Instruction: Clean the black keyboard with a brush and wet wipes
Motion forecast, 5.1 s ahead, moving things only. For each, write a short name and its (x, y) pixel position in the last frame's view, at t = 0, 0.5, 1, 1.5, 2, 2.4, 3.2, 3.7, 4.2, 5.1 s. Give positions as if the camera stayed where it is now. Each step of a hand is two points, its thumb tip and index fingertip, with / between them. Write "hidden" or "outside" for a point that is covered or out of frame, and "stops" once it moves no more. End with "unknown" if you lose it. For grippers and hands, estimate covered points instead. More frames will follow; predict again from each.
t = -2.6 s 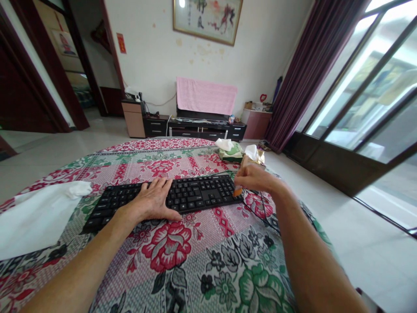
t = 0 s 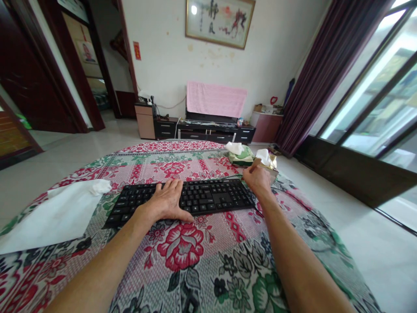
wooden-handled brush: (253, 168) (214, 176) (204, 178) (191, 162) (190, 168) (185, 170) (183, 170) (175, 170) (163, 170) (157, 170)
left hand: (193, 221)/(183, 181) (192, 198)/(190, 182) (192, 186)/(194, 180) (192, 176)/(193, 176) (194, 175)/(195, 175) (186, 177)/(188, 178) (185, 171)/(185, 177) (178, 171)/(178, 176) (168, 173)/(167, 178) (159, 173)/(157, 178)
right hand: (246, 168)/(246, 175) (208, 178)/(208, 183) (200, 179)/(201, 181) (215, 179)/(209, 173) (211, 183)/(208, 181) (209, 183)/(205, 181) (209, 183)/(206, 181) (209, 184)/(206, 181) (208, 183)/(206, 181) (195, 189)/(195, 183)

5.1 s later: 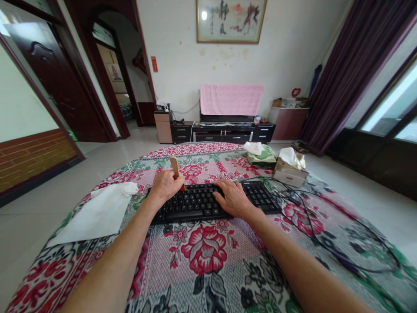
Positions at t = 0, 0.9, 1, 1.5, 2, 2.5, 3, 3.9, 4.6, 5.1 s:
wooden-handled brush: (177, 173) (172, 173) (169, 172) (164, 172) (150, 168) (156, 169) (161, 170) (170, 170) (171, 176) (170, 179)
left hand: (179, 176)/(177, 181) (175, 176)/(174, 180) (172, 177)/(170, 180) (167, 177)/(165, 180) (157, 173)/(153, 178) (159, 173)/(157, 178) (166, 173)/(165, 176) (175, 174)/(175, 178) (176, 182)/(176, 186) (175, 185)/(175, 190)
right hand: (215, 192)/(213, 185) (202, 218)/(202, 186) (200, 221)/(200, 188) (198, 222)/(193, 207) (198, 213)/(197, 200) (204, 201)/(205, 194) (205, 201)/(205, 195) (208, 198)/(207, 193) stops

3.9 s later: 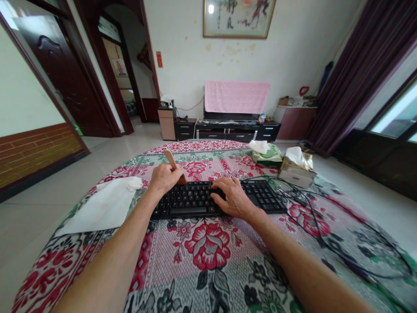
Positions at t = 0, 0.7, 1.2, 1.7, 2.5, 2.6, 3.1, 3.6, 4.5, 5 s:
wooden-handled brush: (175, 166) (176, 172) (175, 175) (161, 175) (158, 170) (156, 171) (164, 172) (158, 180) (156, 179) (182, 181)
left hand: (180, 170)/(179, 174) (180, 178)/(180, 182) (180, 181)/(179, 186) (165, 179)/(162, 184) (162, 173)/(161, 177) (161, 173)/(159, 177) (170, 177)/(172, 180) (159, 187)/(158, 189) (159, 191)/(158, 195) (185, 189)/(184, 193)

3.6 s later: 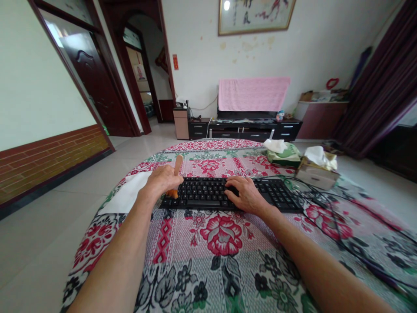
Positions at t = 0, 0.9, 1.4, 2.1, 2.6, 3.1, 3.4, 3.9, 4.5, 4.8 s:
wooden-handled brush: (177, 175) (175, 174) (197, 176) (210, 181) (189, 193) (215, 194) (249, 193) (299, 179) (315, 190) (316, 189)
left hand: (178, 180)/(176, 182) (178, 184)/(176, 188) (200, 183)/(199, 187) (175, 181)/(180, 181) (173, 182)/(181, 182) (178, 182)/(183, 183) (179, 181)/(181, 185) unknown
right hand: (226, 191)/(226, 188) (227, 191)/(226, 187) (222, 189)/(219, 185) (205, 188)/(203, 186) (190, 200)/(185, 202) (213, 201)/(208, 202) (244, 199)/(241, 199) (287, 184)/(284, 185) (317, 197)/(312, 199) (317, 198)/(315, 199)

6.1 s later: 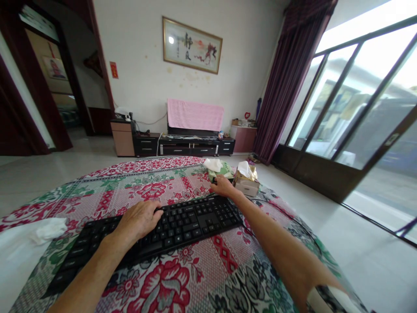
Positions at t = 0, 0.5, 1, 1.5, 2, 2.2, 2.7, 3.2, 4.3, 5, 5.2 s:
green wet wipes pack: (221, 172) (215, 178) (217, 181) (217, 181) (217, 181) (217, 178) (213, 182) (215, 181) (206, 185) stops
white wet wipe: (213, 164) (213, 164) (205, 170) (194, 176) (172, 203) (167, 204) (163, 208) (168, 206) hidden hidden hidden
white wet wipe: hidden hidden hidden hidden (210, 169) (210, 169) (210, 169) (210, 169) (202, 168) (201, 170) (206, 167)
left hand: (160, 210)/(161, 209) (160, 210)/(161, 209) (161, 210)/(162, 209) (162, 208)/(161, 208) (165, 204)/(174, 187) (160, 203)/(170, 188) (164, 197)/(168, 195) (169, 198)/(169, 192) (192, 196)/(201, 186) (192, 202)/(200, 197) (192, 202)/(200, 197)
right hand: (213, 184)/(214, 185) (211, 187)/(214, 190) (205, 175)/(207, 170) (200, 169)/(199, 177) (188, 183)/(185, 193) (206, 183)/(205, 183) (211, 177)/(211, 175) (213, 180)/(219, 177) (203, 180)/(203, 180) (202, 178)/(204, 180) (208, 173)/(207, 177)

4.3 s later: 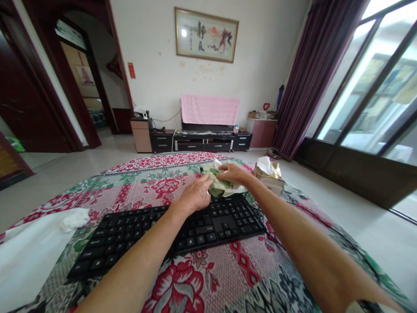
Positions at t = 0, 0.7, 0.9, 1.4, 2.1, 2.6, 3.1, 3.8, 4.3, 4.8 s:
green wet wipes pack: (222, 183) (216, 181) (218, 181) (218, 180) (218, 179) (221, 181) (220, 179) (229, 173) (229, 173) (224, 179)
white wet wipe: hidden hidden hidden hidden hidden hidden hidden (200, 184) (210, 186) hidden
white wet wipe: (217, 164) (216, 166) (221, 163) (222, 155) (217, 166) (214, 172) (221, 167) (201, 173) (207, 175) hidden
left hand: (206, 194)/(216, 184) (206, 200)/(215, 195) (206, 200)/(215, 195) (207, 200)/(215, 196) (205, 198)/(214, 196) (209, 186)/(217, 186) (208, 195)/(223, 191) (196, 160)/(204, 165) (211, 175)/(207, 172) (216, 194)/(220, 188)
right hand: (218, 177)/(218, 177) (217, 175)/(218, 177) (223, 169)/(223, 174) (227, 172)/(222, 166) (226, 176)/(222, 175) (225, 181)/(220, 179) (226, 173)/(223, 174) (200, 181)/(203, 181) (207, 180)/(202, 175) (253, 179)/(251, 176)

